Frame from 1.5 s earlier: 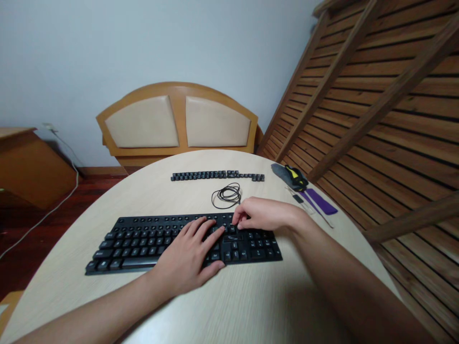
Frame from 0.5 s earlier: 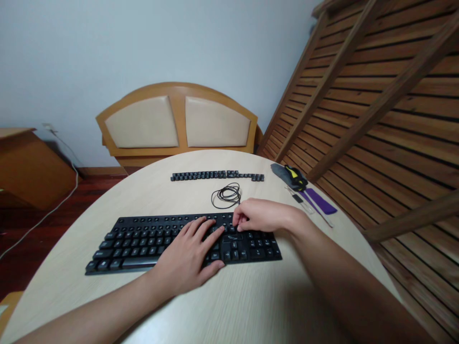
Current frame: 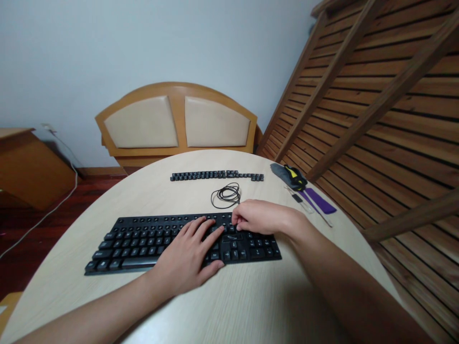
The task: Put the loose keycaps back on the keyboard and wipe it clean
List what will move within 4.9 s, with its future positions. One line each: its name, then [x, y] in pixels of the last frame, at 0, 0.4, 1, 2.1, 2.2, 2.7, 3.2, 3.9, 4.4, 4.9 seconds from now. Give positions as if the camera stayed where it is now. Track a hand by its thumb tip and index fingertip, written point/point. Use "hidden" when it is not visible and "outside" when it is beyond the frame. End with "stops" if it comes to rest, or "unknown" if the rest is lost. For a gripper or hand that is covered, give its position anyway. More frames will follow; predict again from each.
black keycap: [253, 179] [253, 179] [253, 179] [253, 178] [253, 180] [254, 190] [253, 197] [247, 226] stops
right hand: [240, 227]/[235, 228] [240, 230]/[236, 229] [239, 230]/[238, 231] [255, 187]/[255, 177] [255, 187]/[255, 178] [258, 191]/[257, 190] [258, 200]/[256, 198] [251, 233]/[247, 227] stops

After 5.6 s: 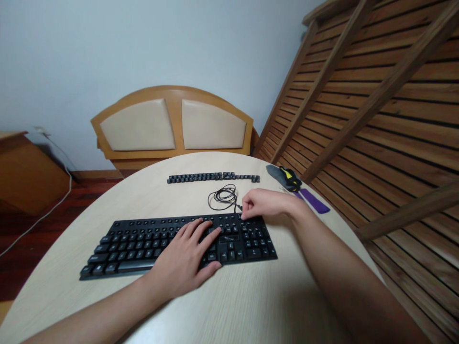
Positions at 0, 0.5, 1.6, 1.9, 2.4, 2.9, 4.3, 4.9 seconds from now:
black keycap: [254, 180] [253, 181] [253, 184] [245, 194] [243, 200] [250, 224] [248, 228] [245, 227]
black keycap: [258, 180] hidden [257, 184] [250, 192] stops
right hand: [243, 218]/[246, 217] [256, 188]/[253, 177] [255, 187]/[252, 184] [248, 196]/[245, 194] [247, 203]/[244, 202] [254, 228]/[251, 226] [252, 232]/[251, 229] [258, 207]/[254, 206]

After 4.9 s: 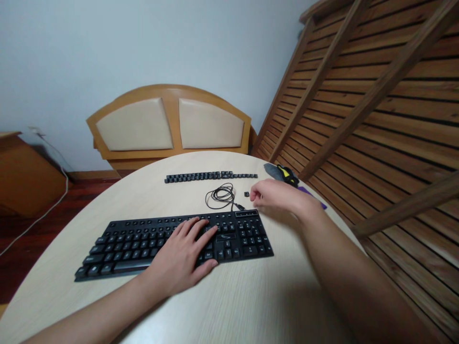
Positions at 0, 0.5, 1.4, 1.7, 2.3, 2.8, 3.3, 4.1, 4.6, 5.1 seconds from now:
black wired keyboard: [176, 245] [168, 247] [168, 235] stops
black keycap: [247, 194] [246, 195] [241, 214] [240, 218] stops
black keycap: [255, 176] [255, 176] [255, 176] [255, 176] [255, 176] [255, 176] [255, 176] [256, 186] [244, 209] [246, 215]
left hand: [214, 260]/[217, 229] [209, 259]/[210, 227] [202, 250]/[208, 219] stops
right hand: [256, 206]/[252, 204] [249, 197]/[248, 195] [244, 219]/[243, 217] [244, 220]/[241, 220] [243, 222]/[241, 221] [241, 223]/[241, 222] [248, 190]/[248, 187] [258, 186]/[258, 186] [247, 212]/[246, 214] [248, 214]/[246, 214]

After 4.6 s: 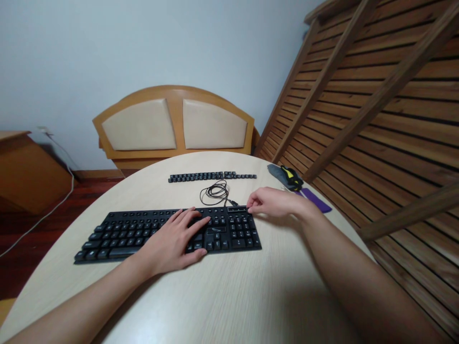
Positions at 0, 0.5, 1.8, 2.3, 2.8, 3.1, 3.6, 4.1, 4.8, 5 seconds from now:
black keycap: [248, 209] [250, 216] [251, 217] [252, 221] [252, 221] hidden hidden hidden hidden hidden
black keycap: [254, 176] [254, 176] [254, 176] [255, 176] [257, 188] [250, 201] [246, 217] [245, 216] [249, 219] [249, 220]
left hand: [204, 250]/[211, 219] [205, 250]/[212, 219] [204, 250]/[212, 219] [204, 250]/[211, 219] [208, 257]/[215, 221] [239, 249]/[236, 217] [245, 244]/[244, 220] [245, 245]/[243, 218] [244, 244]/[249, 220] [244, 244]/[249, 219]
right hand: [250, 213]/[250, 214] [252, 215]/[249, 215] [252, 213]/[253, 215] [256, 184]/[258, 174] [258, 188]/[257, 187] [251, 204]/[248, 201] [249, 218]/[246, 218] [252, 219]/[243, 219] [252, 221]/[246, 222] [253, 221]/[247, 223]

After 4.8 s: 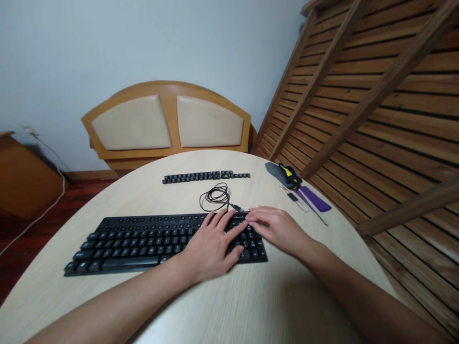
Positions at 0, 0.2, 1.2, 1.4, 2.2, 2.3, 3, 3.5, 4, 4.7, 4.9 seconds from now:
black keycap: [248, 175] [248, 175] [248, 175] [247, 175] [246, 205] [242, 213] [239, 220] [239, 221] [240, 222] hidden hidden
left hand: [243, 248]/[248, 222] [242, 247]/[248, 221] [247, 254]/[247, 223] [246, 254]/[247, 222] [245, 251]/[234, 222] stops
right hand: [251, 223]/[244, 224] [251, 222]/[245, 225] [249, 188]/[249, 175] [247, 181]/[247, 171] [248, 206]/[244, 207] [246, 214]/[241, 217] [243, 220]/[239, 220] [242, 221]/[241, 222] [242, 223]/[240, 222] [245, 194]/[245, 187] [247, 184]/[247, 172]

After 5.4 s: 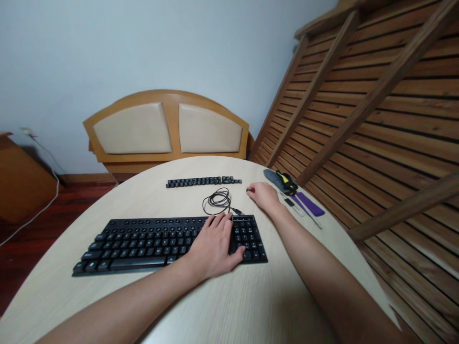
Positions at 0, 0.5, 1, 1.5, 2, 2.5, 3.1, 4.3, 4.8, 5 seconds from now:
black wired keyboard: [172, 245] [172, 245] [172, 245] [172, 245] [172, 245] [174, 244] [207, 245] [211, 243] stops
black keycap: [247, 191] [244, 208] [236, 220] [235, 222] [234, 222] [232, 221] hidden hidden hidden hidden
black keycap: [240, 181] [240, 181] [240, 181] [240, 181] [240, 181] [240, 181] [240, 181] [251, 188] [255, 215] [256, 216]
left hand: [244, 248]/[236, 224] [235, 239]/[236, 223] [229, 234]/[231, 231] [228, 234]/[229, 227] [226, 234]/[227, 227] [225, 233]/[222, 227] [240, 252]/[234, 223] [243, 250]/[238, 222] stops
right hand: [250, 192]/[249, 190] [245, 212]/[244, 212] [239, 223]/[236, 223] [238, 223]/[236, 224] [239, 224]/[237, 225] [235, 222]/[235, 220] [260, 223]/[254, 217] [253, 190]/[251, 187] [259, 219]/[253, 216] [260, 218]/[253, 216]

